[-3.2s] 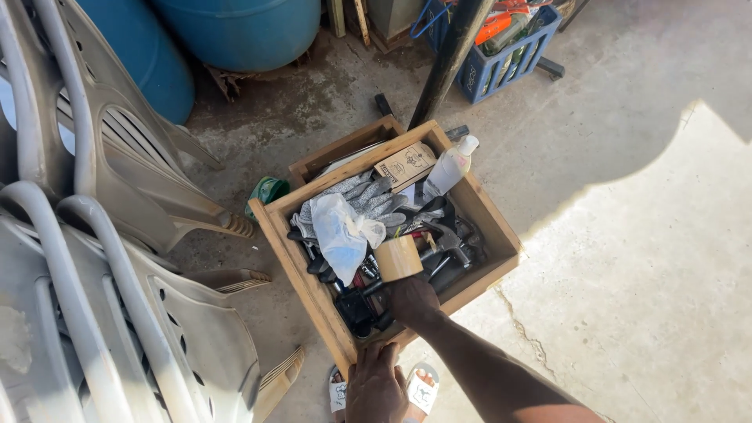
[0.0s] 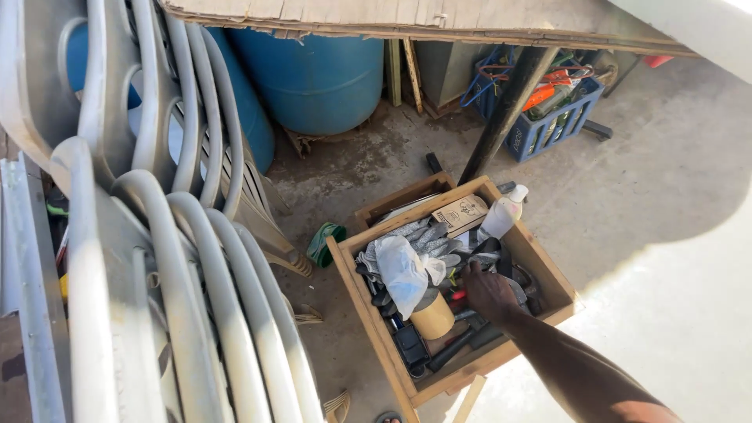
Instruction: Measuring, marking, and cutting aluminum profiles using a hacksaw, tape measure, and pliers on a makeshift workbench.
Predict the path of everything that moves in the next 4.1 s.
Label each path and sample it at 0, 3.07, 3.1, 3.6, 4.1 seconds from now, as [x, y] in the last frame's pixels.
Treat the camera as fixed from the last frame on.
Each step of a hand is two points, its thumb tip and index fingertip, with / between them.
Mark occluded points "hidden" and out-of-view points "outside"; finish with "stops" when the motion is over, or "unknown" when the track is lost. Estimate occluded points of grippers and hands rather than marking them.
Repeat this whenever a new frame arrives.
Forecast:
red-handled pliers: hidden outside outside outside [67, 374]
right hand: [471, 284]/[470, 281] outside outside outside [46, 384]/[110, 360]

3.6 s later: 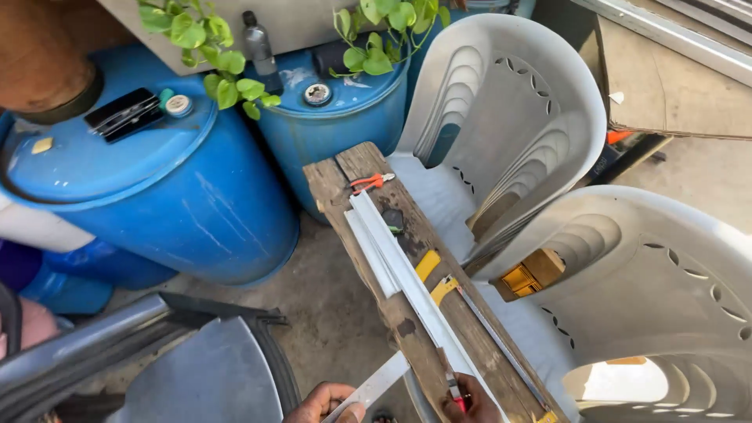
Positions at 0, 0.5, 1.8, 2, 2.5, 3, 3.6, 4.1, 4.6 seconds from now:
metal try square: [370, 389] [360, 298] [374, 265] [360, 269] [365, 282] [374, 328] [427, 322] [432, 330] [429, 398]
red-handled pliers: [454, 388] [429, 334] [507, 393] outside [455, 410] stops
long aluminum profile: [423, 303] [423, 303] [423, 303] [423, 303] [423, 303] [423, 303] [436, 315] [448, 324] [434, 388]
short aluminum profile: [371, 254] [371, 254] [371, 254] [371, 254] [371, 254] [371, 254] [366, 262] [362, 257] [365, 226]
left hand: [358, 399]/[358, 390] [349, 292]/[350, 301] [368, 259]/[379, 266] [349, 262]/[363, 264] [360, 276]/[366, 274] [359, 279]/[365, 284] [353, 255]/[357, 249] [346, 252]/[348, 247] [343, 223]/[344, 219]
right hand: [442, 398]/[448, 382] [424, 350]/[443, 336] [507, 402]/[506, 379] outside [462, 377]/[478, 373] [395, 342]/[401, 348] [405, 318]/[442, 307] [408, 319]/[443, 319] [403, 391]/[437, 380]

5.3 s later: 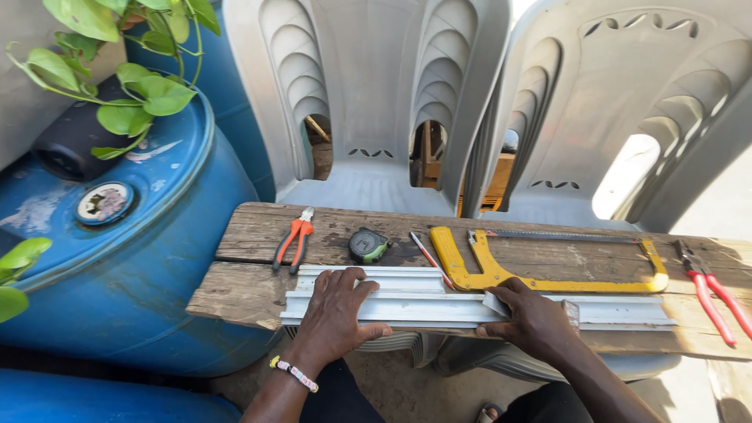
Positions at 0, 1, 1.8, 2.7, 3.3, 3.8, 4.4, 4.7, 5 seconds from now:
metal try square: [529, 308] [474, 204] [522, 308] [507, 297] [512, 296] [510, 299] [488, 325] [439, 291] [429, 284]
long aluminum profile: [476, 310] [479, 304] [478, 305] [463, 296] [468, 297] [467, 297] stops
short aluminum profile: [371, 280] [371, 270] [371, 270] [347, 259] [348, 264] stops
yellow hacksaw: [538, 271] [528, 252] stops
orange and black cutting pliers: [295, 240] [295, 240] [269, 223] [270, 230] stops
left hand: [388, 332]/[376, 288] [389, 317]/[379, 276] [288, 243]/[289, 231] [423, 292]/[408, 265] [413, 304]/[405, 272] [410, 306]/[405, 275] [413, 304]/[408, 276] [405, 290]/[409, 273] [433, 325]/[421, 280]
right hand: [477, 330]/[488, 289] [462, 213]/[476, 215] [441, 323]/[443, 284] [428, 313]/[429, 279] [429, 311]/[436, 277] [426, 314]/[433, 277] [503, 254]/[469, 269] [423, 249]/[431, 253] [414, 242]/[429, 233]

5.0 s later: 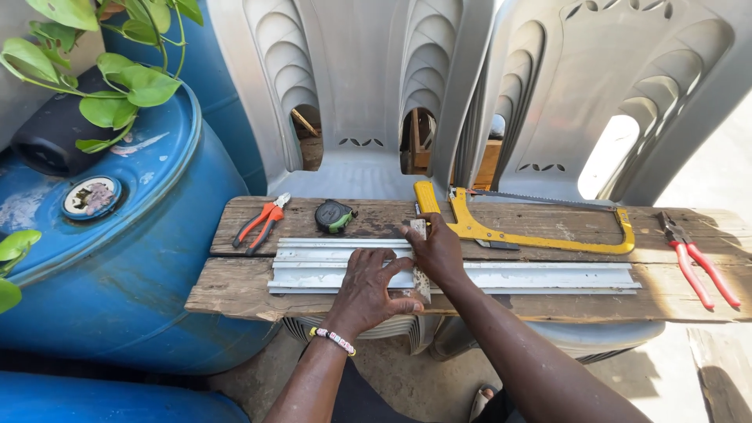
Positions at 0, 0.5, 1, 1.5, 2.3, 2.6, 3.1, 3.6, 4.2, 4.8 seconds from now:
red pencil: [416, 232] [416, 232] [416, 232] [416, 232] [446, 227] [457, 240] [446, 248] stops
left hand: [426, 306]/[412, 264] [415, 303]/[411, 264] [408, 304]/[409, 269] stops
right hand: [405, 228]/[419, 219] [422, 298]/[424, 284] [422, 292]/[420, 289] [432, 242]/[439, 245] [437, 252]/[434, 255] [436, 253]/[434, 253] [427, 251]/[418, 253] [428, 250]/[418, 252] [426, 254]/[417, 255] [427, 268]/[418, 273]

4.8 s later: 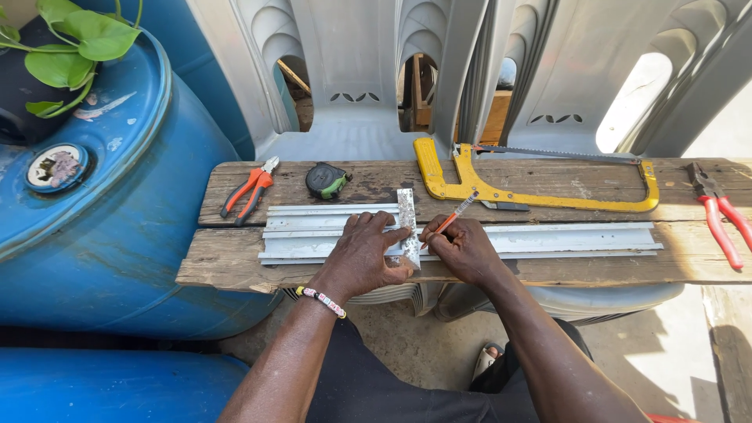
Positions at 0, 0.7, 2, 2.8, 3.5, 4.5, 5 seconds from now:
red pencil: [452, 217] [449, 221] [480, 208] [526, 177] [587, 199] [547, 216] [522, 227]
right hand: [430, 234]/[421, 239] [430, 234]/[422, 240] [453, 220]/[441, 221] [514, 196]/[510, 212] [598, 205]/[596, 197] [500, 227]/[496, 221] [447, 272]/[445, 265]

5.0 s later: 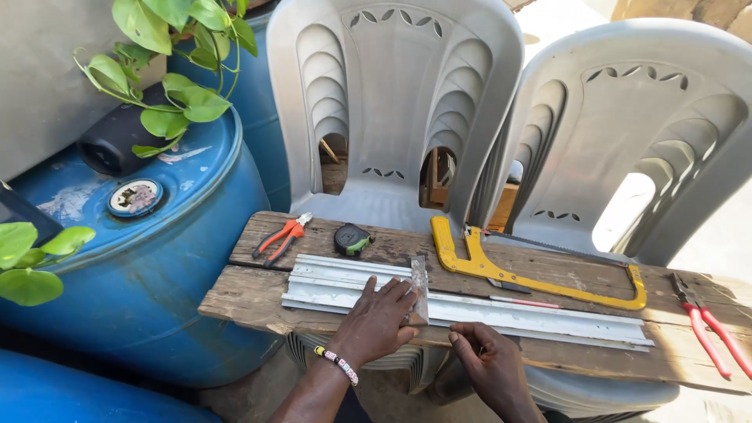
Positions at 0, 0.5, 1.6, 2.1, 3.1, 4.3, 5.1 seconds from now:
left hand: [416, 333]/[418, 292] [417, 319]/[430, 300] [414, 335]/[419, 303] [414, 338]/[419, 302] [416, 336]/[417, 304] [412, 336]/[401, 321] [416, 348]/[409, 312]
right hand: [454, 337]/[451, 331] [455, 303]/[415, 332] [426, 331]/[407, 350] [423, 330]/[400, 348] [448, 324]/[449, 315] [351, 257]/[349, 253] [293, 243]/[294, 225]

